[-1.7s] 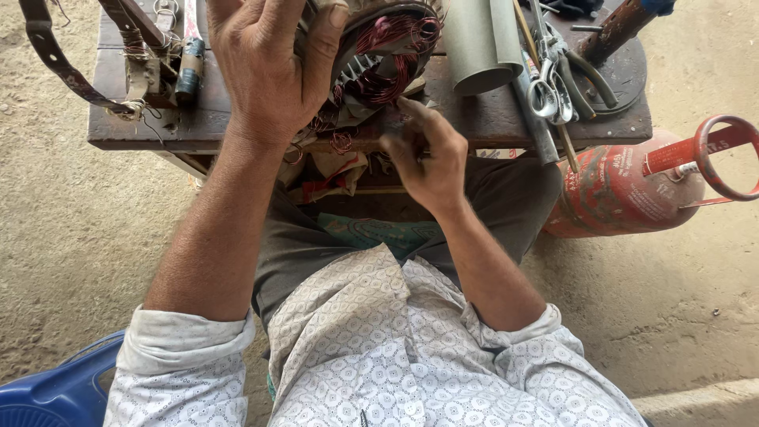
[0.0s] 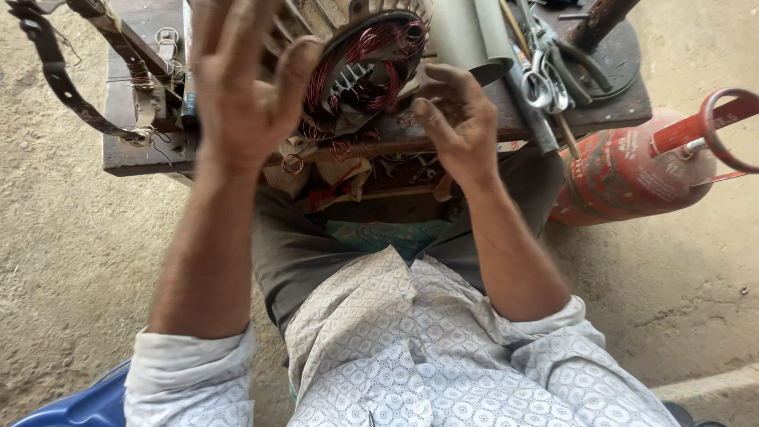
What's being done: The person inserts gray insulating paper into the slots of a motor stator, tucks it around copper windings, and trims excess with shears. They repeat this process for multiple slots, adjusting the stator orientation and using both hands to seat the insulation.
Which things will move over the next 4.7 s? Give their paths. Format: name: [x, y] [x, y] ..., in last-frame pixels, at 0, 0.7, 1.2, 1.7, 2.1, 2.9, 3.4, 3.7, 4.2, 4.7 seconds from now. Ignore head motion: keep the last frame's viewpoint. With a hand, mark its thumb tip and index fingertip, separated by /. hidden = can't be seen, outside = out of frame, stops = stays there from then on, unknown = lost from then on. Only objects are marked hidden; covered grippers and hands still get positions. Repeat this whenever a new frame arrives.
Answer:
ribbed motor stator with copper windings: [338, 42] [313, 35] [301, 31] outside outside outside [303, 3] [309, 12] [311, 25] [307, 38]
right hand: [414, 103]/[423, 75] [396, 113]/[410, 96] [390, 125]/[401, 105] [197, 109]/[198, 56] [218, 106]/[215, 49] [318, 117]/[292, 95] [310, 122]/[326, 70] [309, 100]/[332, 52] [372, 15]/outside unknown

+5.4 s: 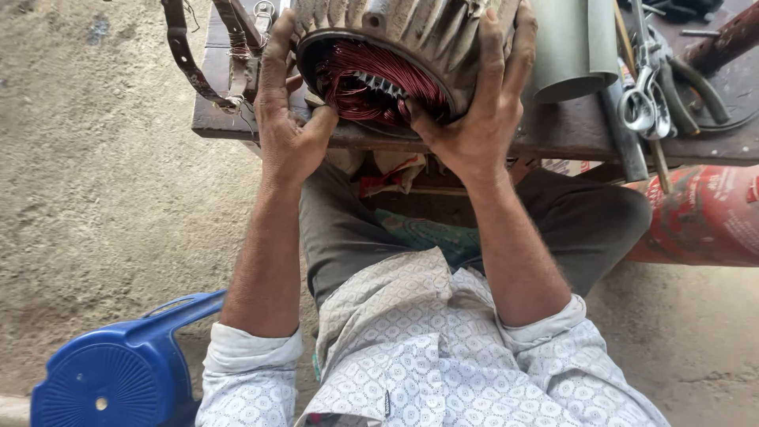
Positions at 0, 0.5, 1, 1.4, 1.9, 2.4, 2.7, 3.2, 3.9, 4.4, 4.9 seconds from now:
ribbed motor stator with copper windings: [397, 47] [412, 53] [421, 41] [428, 47] [420, 54] [424, 43] [420, 49] [442, 10] stops
curled gray insulating paper sheet: [575, 45] [575, 45] [575, 45] [575, 45] [575, 45] [575, 45] [575, 45] [575, 45] [558, 30] [543, 36] [560, 43]
left hand: [333, 102]/[286, 29] [343, 123]/[317, 51] [355, 113]/[340, 53] [386, 119]/[431, 80] [390, 86]/[402, 78] [387, 132]/[397, 87] [358, 157]/[338, 126] [378, 234]/[371, 210] [574, 118]/[539, 48] [575, 81]/[550, 47] [566, 76]/[552, 60]
right hand: [408, 95]/[492, 31] [448, 80]/outside [464, 72]/[531, 43] [387, 115]/[407, 84] [380, 98]/[400, 81] [403, 121]/[419, 93] [405, 104]/[416, 91] [542, 116]/[554, 115] [596, 111]/[596, 99] [611, 140]/[612, 122] [637, 113]/[663, 90]

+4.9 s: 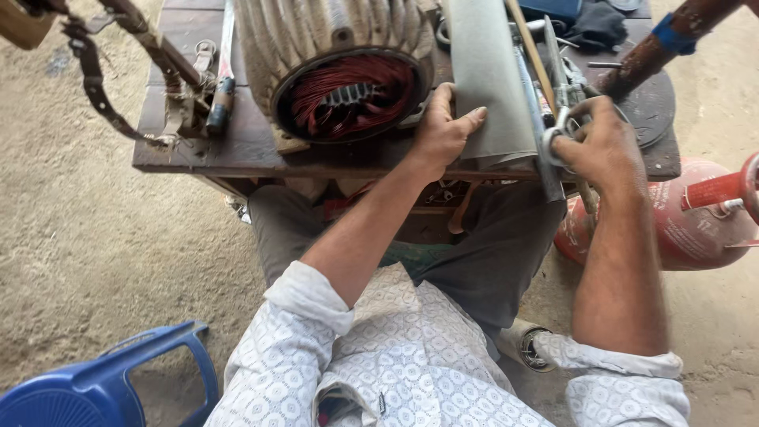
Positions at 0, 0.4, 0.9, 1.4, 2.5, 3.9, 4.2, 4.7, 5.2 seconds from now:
large metal shears: [566, 101] [618, 151] [498, 247] [503, 211] [498, 204] [521, 202] [514, 204] [526, 187] [559, 120]
curled gray insulating paper sheet: [490, 74] [487, 99] [494, 104] [494, 116] [487, 127] [484, 145] [480, 149] [479, 153] [490, 117]
left hand: [487, 106]/[475, 92] [477, 106]/[452, 76] [473, 113]/[457, 74] [472, 135]/[460, 98] [459, 171]/[449, 128] [468, 158]/[458, 117] [466, 161]/[454, 126] [475, 129]/[470, 90] [495, 85]/[485, 43]
right hand: [556, 137]/[577, 116] [585, 230]/[597, 199] [491, 299]/[470, 299] [489, 266]/[465, 269] [492, 255]/[452, 272] [508, 245]/[451, 269] [490, 251]/[447, 275] [501, 237]/[455, 248] [521, 165]/[476, 191]

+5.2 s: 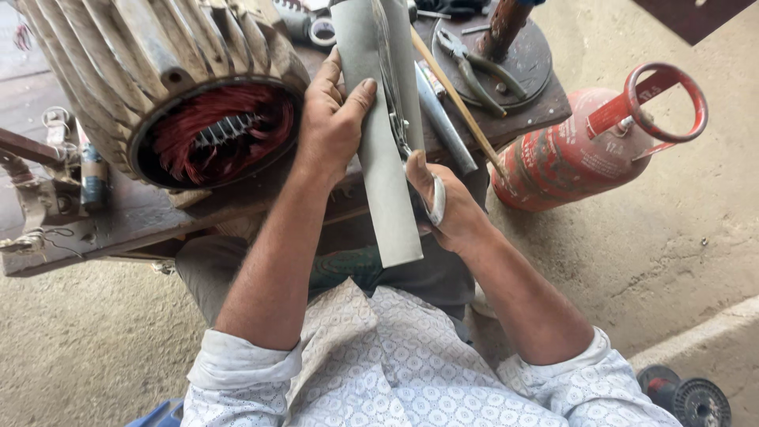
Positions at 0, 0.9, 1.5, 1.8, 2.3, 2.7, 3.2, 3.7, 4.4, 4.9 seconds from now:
large metal shears: [400, 128] [476, 138] [489, 223] [459, 279] [426, 237] [412, 234] [410, 237] [408, 240] [406, 229] [409, 207]
curled gray insulating paper sheet: [382, 113] [413, 109] [383, 91] [411, 109] [390, 110] [379, 122] [374, 129] [377, 126] [383, 126] [384, 121]
narrow gray paper strip: hidden [369, 53] [348, 114] stops
left hand: [373, 82]/[352, 41] [354, 71]/[361, 24] [463, 148]/[426, 66] [418, 117]/[412, 77] [380, 128]/[340, 69] [372, 142]/[329, 89] [364, 150]/[328, 102] [369, 153]/[333, 96] [375, 124]/[347, 87] [375, 123]/[346, 80]
right hand: [420, 156]/[391, 190] [493, 197]/[458, 199] [514, 290]/[455, 261] [507, 325]/[461, 324] [461, 277]/[425, 292] [440, 275]/[417, 288] [447, 271]/[411, 288] [445, 273]/[414, 298] [439, 255]/[409, 288] [437, 210]/[398, 252]

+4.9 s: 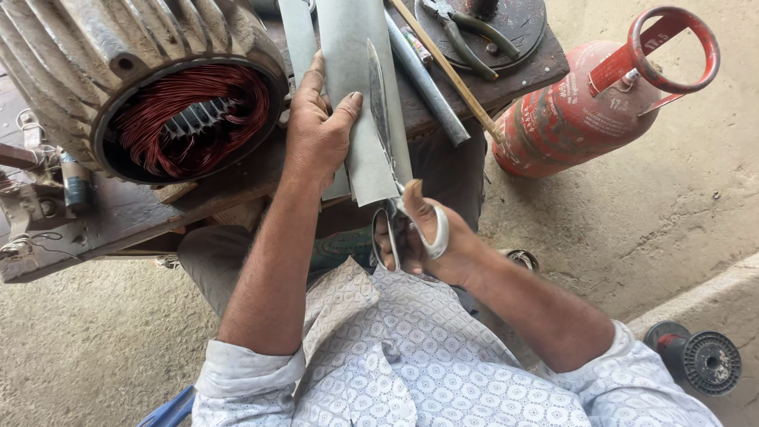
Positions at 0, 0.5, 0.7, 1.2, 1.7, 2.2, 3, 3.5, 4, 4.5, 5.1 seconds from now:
large metal shears: [395, 184] [394, 159] [395, 152] [379, 143] [376, 118] [377, 100] [412, 87] [445, 152] [454, 156] [445, 149] [429, 148]
curled gray insulating paper sheet: [365, 95] [349, 91] [353, 91] [349, 95] [352, 91] [355, 94] [374, 94] [374, 94] [374, 94] [374, 83] [368, 88]
narrow gray paper strip: hidden hidden hidden hidden hidden hidden [327, 85] [319, 56] [332, 129] [328, 106] [323, 72]
left hand: [355, 98]/[321, 53] [355, 97]/[317, 52] [357, 92]/[318, 52] [347, 99]/[312, 66] [351, 104]/[320, 70] [356, 107]/[324, 66] [324, 97]/[294, 56] [329, 78]/[316, 43] [332, 113]/[322, 81] [390, 133]/[377, 78] [385, 131]/[337, 74]
right hand: [423, 185]/[388, 231] [435, 157]/[396, 212] [437, 147]/[398, 207] [407, 142]/[370, 196] [404, 120]/[364, 172] [402, 99]/[360, 142] [434, 124]/[418, 152] [430, 211]/[436, 206] [419, 214]/[435, 206] [412, 205]/[420, 188] [403, 211]/[412, 199]

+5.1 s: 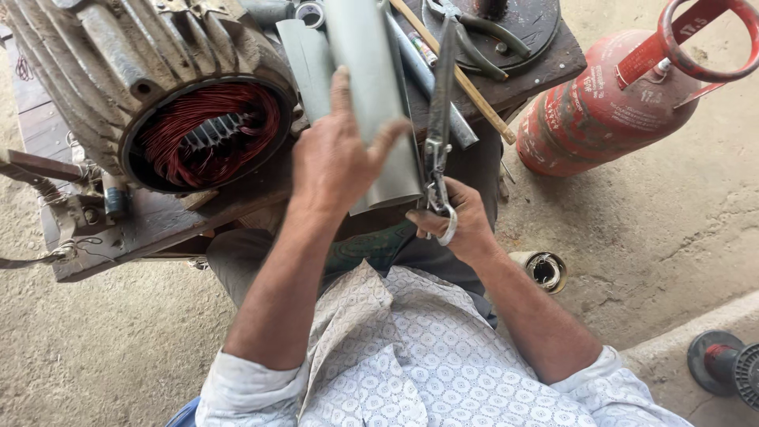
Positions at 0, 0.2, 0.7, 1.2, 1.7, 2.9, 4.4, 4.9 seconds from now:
large metal shears: [435, 152] [425, 152] [442, 157] [442, 249] [422, 200] [406, 206] [416, 169] [410, 156]
curled gray insulating paper sheet: [374, 95] [367, 79] [360, 63] [381, 81] [378, 95] [378, 99] [391, 95] [374, 95]
left hand: [390, 137]/[342, 83] [389, 134]/[369, 85] [397, 125]/[382, 89] [361, 74]/[353, 69] [356, 95]/[328, 66] [360, 115]/[333, 85] [371, 87]/[352, 64] [358, 68]/[324, 39]
right hand: [410, 215]/[420, 202] [402, 212]/[414, 201] [421, 213]/[425, 209] [488, 281]/[451, 293] [455, 229]/[428, 248] [444, 221]/[417, 260] [436, 183]/[411, 224] [440, 135]/[402, 189]

